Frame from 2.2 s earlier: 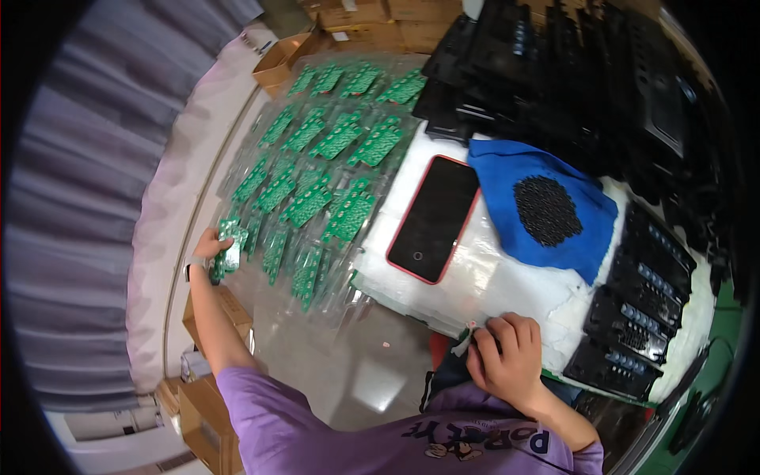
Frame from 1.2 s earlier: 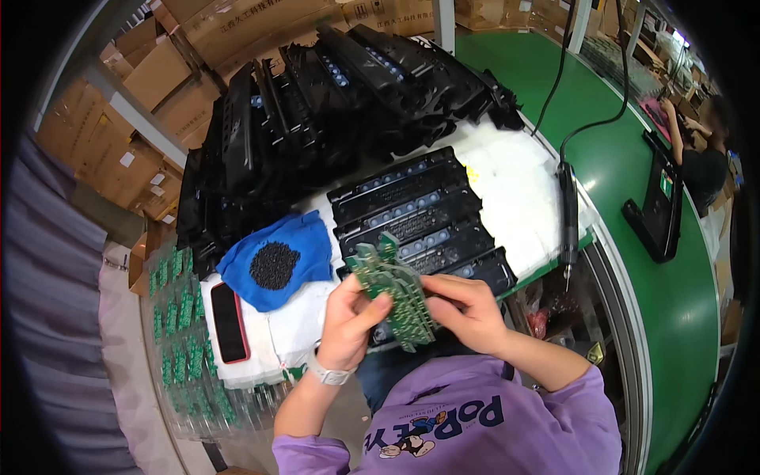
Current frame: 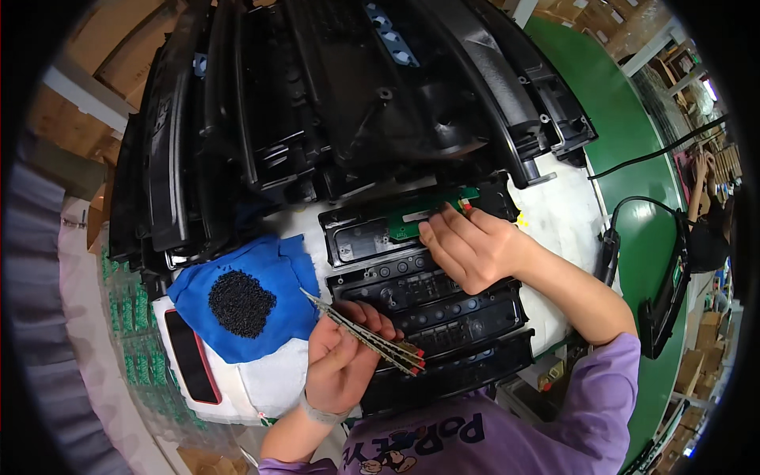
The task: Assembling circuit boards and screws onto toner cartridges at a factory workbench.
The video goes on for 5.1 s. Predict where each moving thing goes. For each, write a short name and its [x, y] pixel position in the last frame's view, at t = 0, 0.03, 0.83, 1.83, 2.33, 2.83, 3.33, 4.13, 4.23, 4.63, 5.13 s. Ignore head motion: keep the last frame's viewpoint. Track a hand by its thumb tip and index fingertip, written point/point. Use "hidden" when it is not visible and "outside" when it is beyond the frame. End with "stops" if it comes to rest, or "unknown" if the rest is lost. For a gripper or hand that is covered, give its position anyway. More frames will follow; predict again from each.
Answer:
green circuit board: [427, 213] [427, 212] [429, 208] [430, 204] [429, 205] [425, 226] [421, 199] [429, 192] stops
green circuit board: [368, 336] [366, 332] [354, 330] [335, 329] [337, 324] [330, 329] [327, 324] [329, 317] stops
left hand: [351, 338]/[363, 319] [350, 337]/[361, 318] [333, 332]/[340, 313] [315, 341]/[325, 317] [316, 343]/[328, 306] [322, 348]/[325, 308] [315, 347]/[321, 305] [315, 337]/[324, 296] [316, 333]/[325, 295] [317, 332]/[325, 293] [313, 332]/[322, 286]
right hand: [448, 243]/[439, 224] [447, 242]/[438, 224] [444, 228]/[460, 234] [450, 224]/[449, 212] [451, 224]/[450, 213] [458, 221]/[450, 214] [452, 217]/[468, 219] [457, 207]/[448, 198] [457, 206]/[449, 197] [449, 212]/[460, 212] [453, 210]/[460, 207]

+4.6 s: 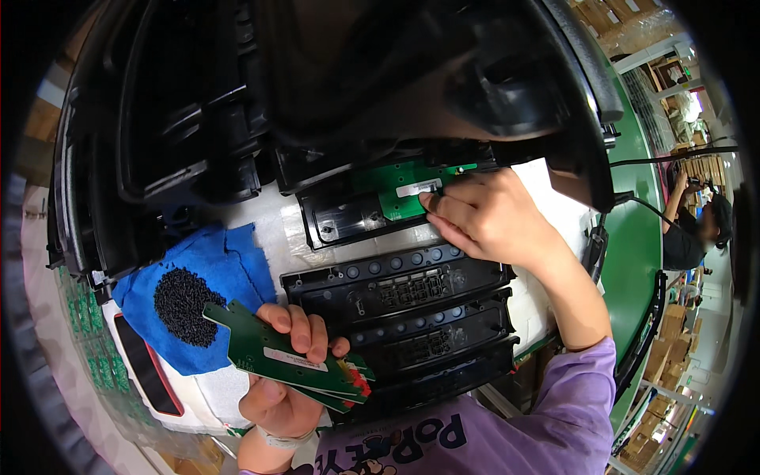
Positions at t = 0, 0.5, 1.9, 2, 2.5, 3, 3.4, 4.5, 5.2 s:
green circuit board: [413, 186] [414, 184] [410, 171] stops
green circuit board: hidden hidden [393, 262] [395, 261] [395, 254] [401, 246] stops
green circuit board: hidden hidden hidden hidden hidden hidden [420, 337] [392, 309] [408, 328]
green circuit board: [290, 356] [287, 358] [274, 335] [280, 337] [284, 339] [295, 337] [272, 342] [282, 340] [310, 365]
left hand: [275, 386]/[281, 324] [271, 389]/[277, 316] [229, 341]/[244, 306] [234, 341]/[250, 306] [241, 342]/[258, 307] [320, 357]/[303, 294] [227, 343]/[257, 280] [244, 347]/[269, 294] [314, 390]/[291, 310]
right hand: [439, 210]/[453, 212] [445, 208]/[455, 206] [443, 275]/[434, 265] [447, 275]/[437, 264] [430, 274]/[437, 254] [372, 370]/[359, 342] [464, 356]/[476, 356] [427, 333]/[422, 327] [398, 382]/[395, 373]

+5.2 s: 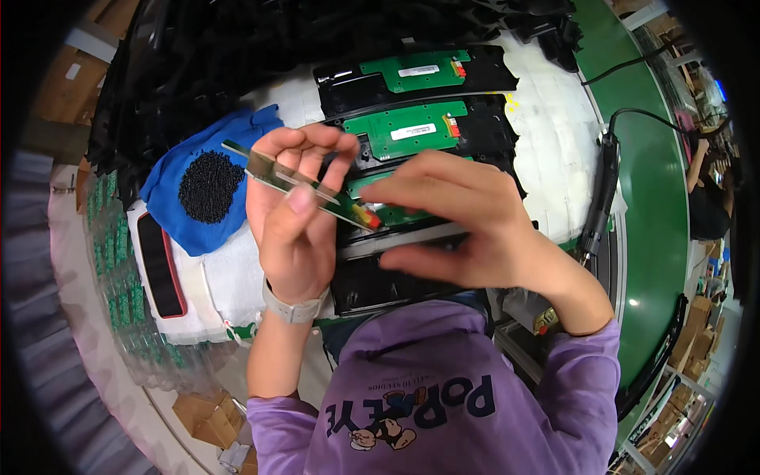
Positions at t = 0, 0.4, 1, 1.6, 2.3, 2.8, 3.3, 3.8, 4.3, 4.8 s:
green circuit board: [304, 188] [429, 298] [434, 263] [430, 247] [439, 251] stops
black electric screwdriver: [602, 196] [602, 196] [602, 196] [602, 196] [594, 193] [663, 211] hidden outside outside outside
handful of small black screws: hidden hidden hidden hidden [194, 190] [225, 176] [382, 134] [385, 147] [386, 153] hidden
left hand: [299, 190]/[296, 128] [359, 313]/[291, 248] [390, 306]/[384, 286] [393, 298]/[409, 276] [190, 184]/[186, 188] [214, 151]/[232, 137] [376, 117]/[392, 126] [384, 146]/[396, 141] [387, 150]/[391, 142] [312, 119]/[331, 105]
right hand: [396, 235]/[390, 208] [479, 315]/[475, 302] [470, 284]/[466, 276] [472, 272]/[468, 255] [593, 174]/[607, 180] [675, 237]/[653, 168] unknown

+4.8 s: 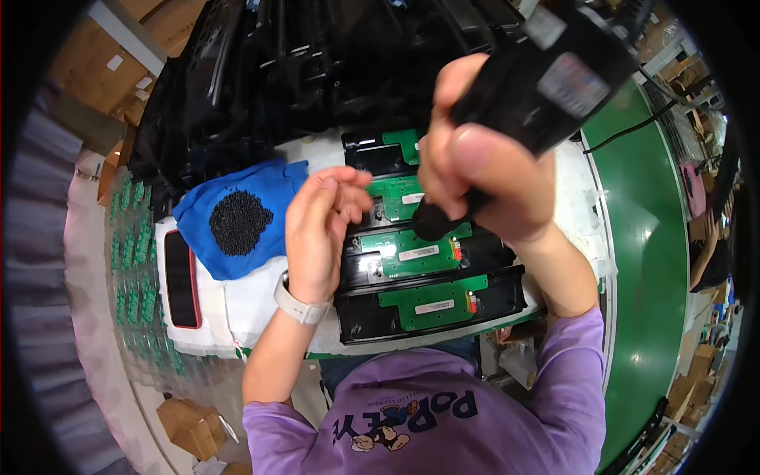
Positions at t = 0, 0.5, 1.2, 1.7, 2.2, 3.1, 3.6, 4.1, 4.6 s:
black electric screwdriver: [517, 113] [444, 135] [435, 137] [552, 137] [534, 132] [444, 176] [529, 138] [536, 133] [548, 97]
left hand: [342, 183]/[358, 173] [333, 175]/[354, 178] [357, 178]/[368, 192] [389, 202]/[388, 206] [392, 202]/[399, 211] [350, 181]/[363, 181] [377, 190]/[382, 189] [399, 212]/[400, 207] [356, 184]/[369, 181]
right hand: [458, 133]/[438, 88] [386, 177]/[392, 133] [378, 209]/[374, 157] [657, 123]/[576, 43] [619, 84]/[534, 32] [378, 237]/[389, 197] [584, 95]/[534, 64] [600, 93]/[538, 55] [497, 75]/[489, 70]

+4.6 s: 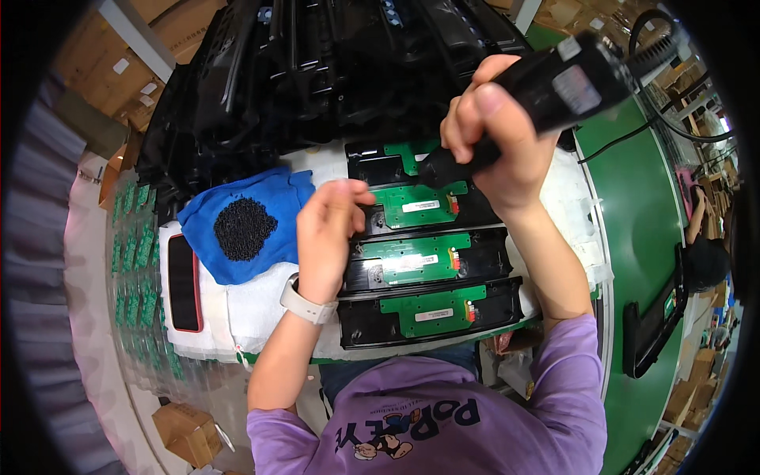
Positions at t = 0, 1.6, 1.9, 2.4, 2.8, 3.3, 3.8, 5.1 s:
black electric screwdriver: [528, 107] [403, 96] [402, 96] [577, 139] [565, 136] [529, 118] [475, 138] [461, 116]
handful of small black screws: hidden hidden hidden hidden [377, 204] [388, 218] hidden hidden
left hand: [354, 194]/[366, 191] [369, 199]/[378, 200] [368, 199]/[375, 198] [368, 198]/[377, 203] [376, 207]/[378, 203] [389, 220]/[389, 214] [305, 193]/[297, 176] [322, 187]/[339, 183]
right hand: [484, 88]/[478, 84] [351, 135]/[370, 115] [352, 134]/[371, 120] [570, 140]/[513, 75] [590, 112]/[528, 62] [542, 60]/[500, 48] [402, 171]/[412, 119] [393, 136]/[404, 106]

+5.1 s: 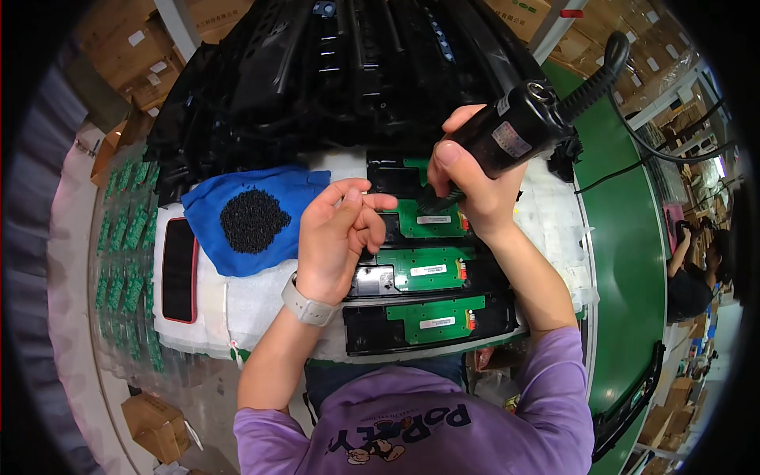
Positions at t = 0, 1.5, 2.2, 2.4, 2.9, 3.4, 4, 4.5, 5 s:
black electric screwdriver: [499, 140] [559, 168] [547, 166] [548, 165] [555, 173] [547, 178] [515, 171] [575, 215] [569, 229]
handful of small black screws: hidden [409, 224] [415, 229] [416, 228] [420, 242] [305, 213] [343, 225] [377, 237] [429, 239]
left hand: [352, 186]/[368, 185] [403, 227]/[409, 213] [410, 235]/[416, 221] [409, 234]/[414, 219] [413, 234]/[418, 228] [298, 176]/[309, 177] [381, 210]/[389, 205] [383, 200]/[412, 204] [417, 223]/[435, 234]
right hand: [440, 148]/[449, 123] [604, 146]/[572, 108] [604, 128]/[573, 102] [604, 128]/[573, 102] [601, 128]/[575, 110] [508, 184]/[499, 158] [466, 189]/[475, 179] [568, 225]/[555, 186] [602, 235]/[575, 191]

